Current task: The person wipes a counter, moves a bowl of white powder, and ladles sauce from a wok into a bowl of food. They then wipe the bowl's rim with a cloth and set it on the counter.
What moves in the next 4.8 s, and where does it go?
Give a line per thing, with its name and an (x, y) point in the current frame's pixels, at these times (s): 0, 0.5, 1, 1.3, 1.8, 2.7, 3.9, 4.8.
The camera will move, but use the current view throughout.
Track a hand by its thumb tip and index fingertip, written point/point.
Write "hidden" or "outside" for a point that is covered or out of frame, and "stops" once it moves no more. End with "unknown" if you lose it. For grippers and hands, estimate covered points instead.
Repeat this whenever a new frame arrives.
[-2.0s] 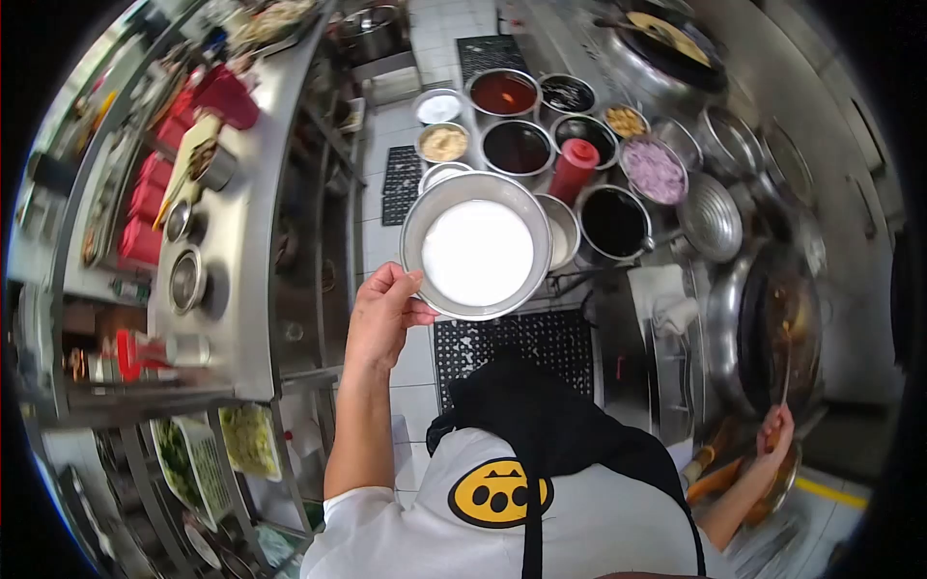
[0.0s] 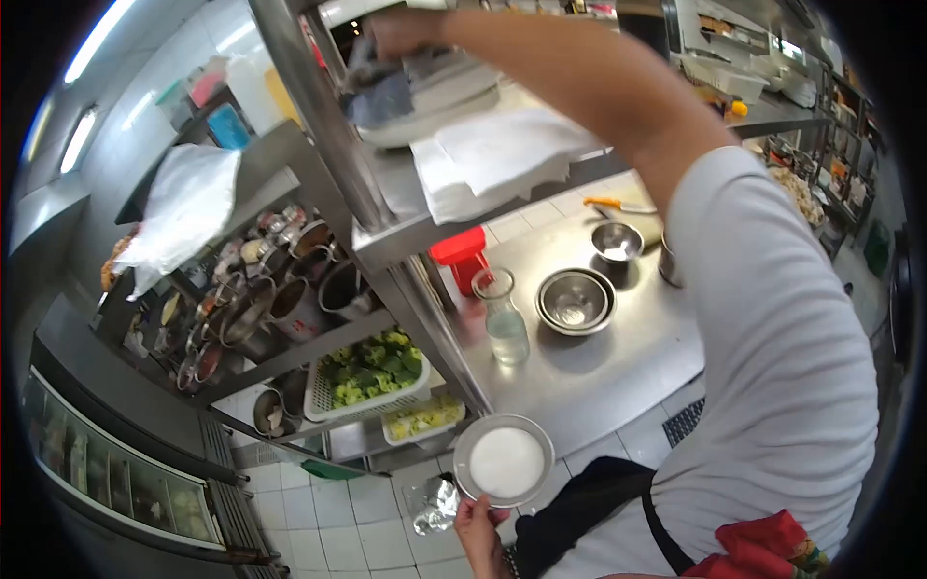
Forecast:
steel bowl of white powder: (504, 460) (465, 478) (464, 491) (478, 478) (577, 421) (569, 413) (571, 402) (452, 489)
grey cloth: (377, 84) (741, 314) (523, 393) (664, 316) (603, 356) (581, 364) (623, 353) (717, 286)
left hand: (484, 493)/(484, 501) (437, 507)/(435, 516) (440, 511)/(434, 519) (463, 493)/(460, 496) (554, 396)/(544, 404) (544, 394)/(536, 407) (548, 424)/(550, 425) (425, 512)/(433, 510)
right hand: (377, 70)/(387, 66) (761, 281)/(753, 221) (525, 428)/(522, 400) (669, 346)/(666, 344) (606, 367)/(603, 356) (590, 385)/(587, 362) (625, 361)/(630, 346) (707, 322)/(705, 237)

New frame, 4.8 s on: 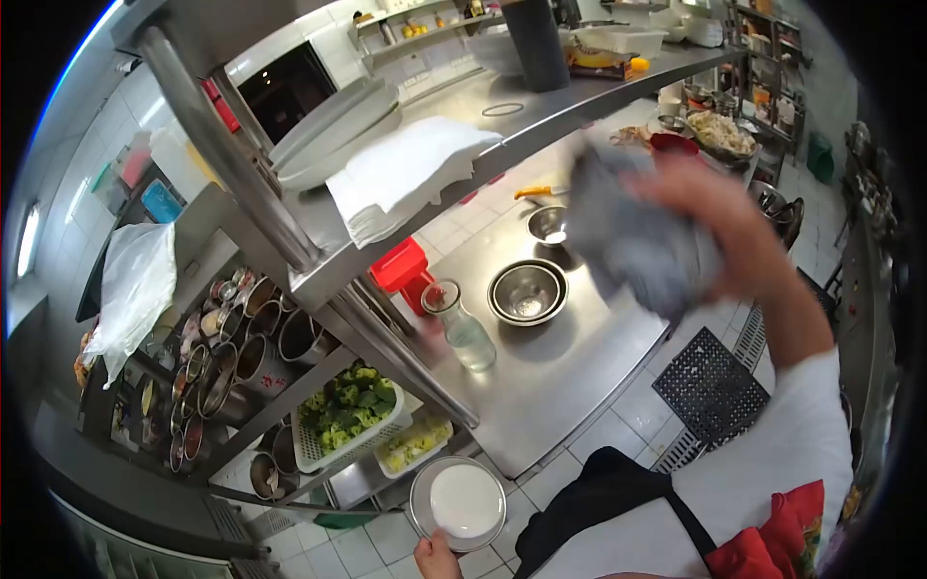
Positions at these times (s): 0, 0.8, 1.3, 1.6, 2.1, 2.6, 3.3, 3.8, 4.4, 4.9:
steel bowl of white powder: (458, 504) (535, 501) hidden hidden hidden hidden hidden hidden hidden hidden
left hand: (437, 532)/(445, 528) (489, 507)/(484, 513) (764, 562)/(755, 557) (727, 558)/(718, 553) (701, 560)/(690, 559) (654, 572)/(641, 566) (442, 546)/(440, 546) (632, 490)/(627, 483) (681, 330)/(671, 336) (754, 239)/(750, 242)
right hand: (641, 270)/(609, 189) (590, 491)/(601, 470) unknown

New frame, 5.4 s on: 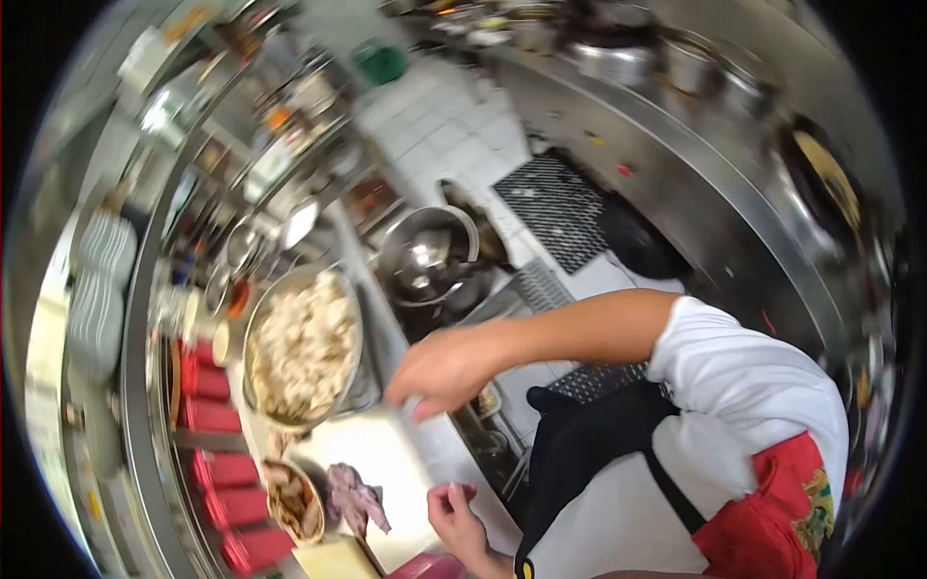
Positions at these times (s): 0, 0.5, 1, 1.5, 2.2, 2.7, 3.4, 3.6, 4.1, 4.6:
small steel bowl: (242, 239) (242, 239) (243, 250) (204, 246) (360, 478) (248, 438) (292, 472) (310, 455) stops
wide steel mixing bowl: hidden (259, 251) (259, 251) (243, 240) (235, 242) (200, 368) (256, 391) (364, 440) (292, 398) hidden
left hand: (451, 486)/(457, 491) (250, 305)/(252, 314) (234, 273)/(230, 286) (194, 274)/(198, 276) (395, 507)/(395, 510) (272, 472)/(275, 477) (325, 477)/(325, 480) (319, 513)/(325, 518) (244, 356)/(242, 362) (252, 269)/(254, 274)
right hand: (425, 416)/(411, 400) (297, 204)/(299, 203) (269, 205)/(272, 208) (247, 216)/(257, 221) (243, 216)/(244, 211) (195, 334)/(196, 333) (255, 363)/(262, 364) (358, 419)/(364, 416) (241, 257)/(246, 257) (262, 229)/(264, 230)

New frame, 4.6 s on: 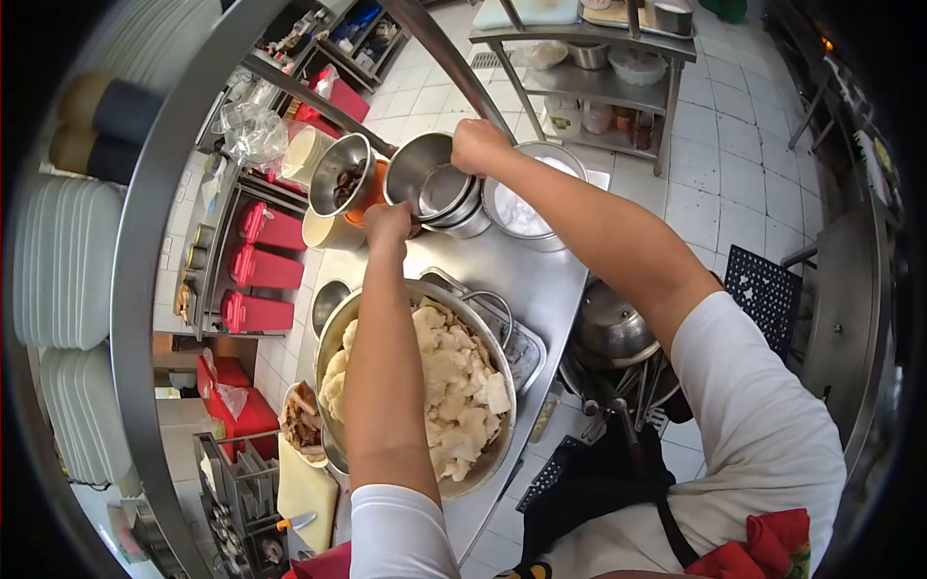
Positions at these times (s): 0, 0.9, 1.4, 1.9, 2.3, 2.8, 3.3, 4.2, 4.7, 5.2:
wide steel mixing bowl: hidden hidden (416, 560) outside outside outside outside hidden hidden hidden
deep steel pot: (430, 177) (313, 576) outside outside outside hidden hidden hidden hidden hidden
left hand: (409, 201)/(408, 205) outside outside outside outside unknown
right hand: (464, 153)/(467, 150) outside outside/(437, 576) outside outside outside outside unknown

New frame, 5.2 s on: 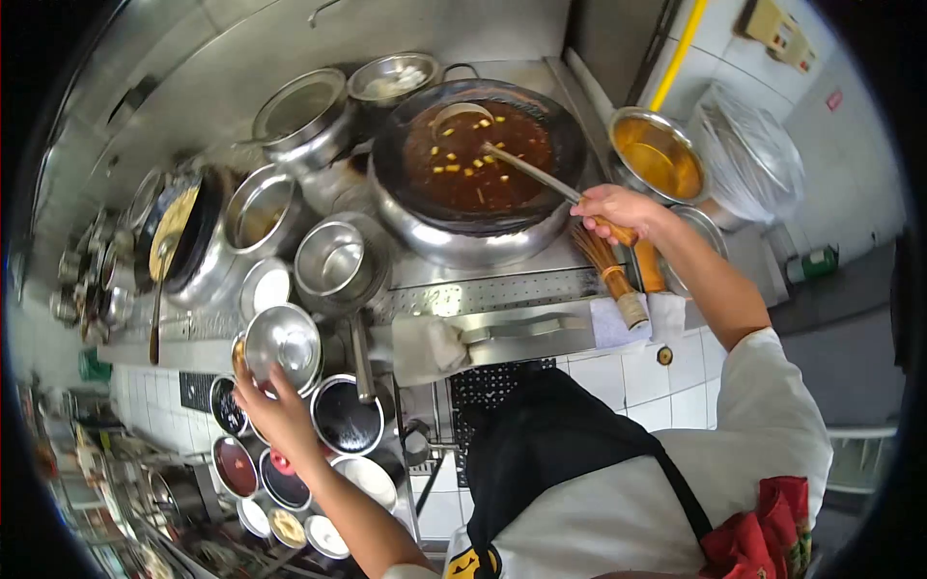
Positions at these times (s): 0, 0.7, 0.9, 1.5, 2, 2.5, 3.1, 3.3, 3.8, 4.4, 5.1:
steel ladle with wooden handle: (533, 172) (543, 177) (549, 163) (561, 151) (558, 159) (561, 155) (449, 199) (421, 228) (417, 236) (418, 259) (595, 154)
left hand: (275, 369)/(245, 366) (545, 219)/(529, 222) (543, 222)/(530, 225) (475, 274)/(453, 253) (373, 314)/(348, 311) (376, 348)/(356, 325) (380, 361)/(356, 344) (377, 363)/(356, 346) (322, 367)/(305, 356) (316, 367)/(313, 363) (421, 345)/(395, 318)
right hand: (586, 214)/(584, 214) (619, 203)/(611, 196) (619, 204)/(613, 185) (639, 141)/(617, 162) (634, 152)/(607, 177) (629, 146)/(596, 173) (504, 195)/(477, 228) (452, 242)/(442, 260) (457, 293)/(455, 284) (478, 292)/(459, 297) (648, 212)/(644, 191)

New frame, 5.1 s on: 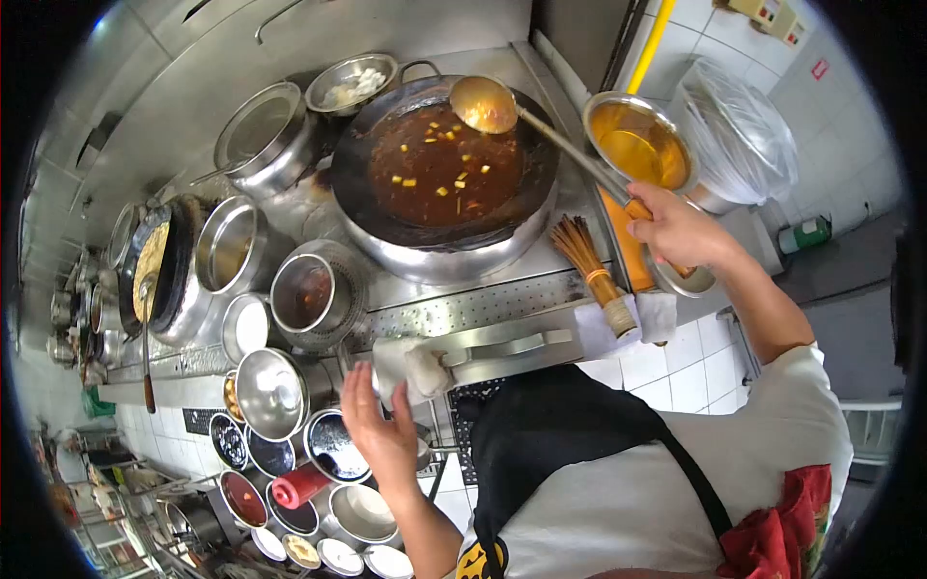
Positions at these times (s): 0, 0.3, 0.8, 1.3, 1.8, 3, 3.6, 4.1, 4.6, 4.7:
steel ladle with wooden handle: (571, 151) (558, 207) (525, 198) (412, 232) (340, 311) (530, 132) (510, 178) (560, 102) (560, 132) (554, 145)
wide steel mixing bowl: (272, 392) (272, 392) (272, 392) (272, 392) (272, 392) (255, 397) (284, 278) (371, 160) (410, 155) (406, 156)
left hand: (395, 391)/(364, 369) (434, 377)/(406, 356) (378, 406)/(355, 394) (360, 434)/(340, 425) (364, 466)/(344, 457) (260, 445)/(263, 446) (261, 330)/(267, 340) (340, 189)/(344, 192) (378, 178)/(383, 181) (374, 180)/(379, 184)
right hand: (631, 229)/(626, 200) (617, 247)/(609, 253) (620, 209)/(588, 233) (550, 226)/(502, 266) (416, 344)/(408, 332) (575, 199)/(574, 173) (585, 181)/(556, 207) (665, 122)/(626, 147) (647, 218)/(625, 205) (644, 240)/(624, 212)

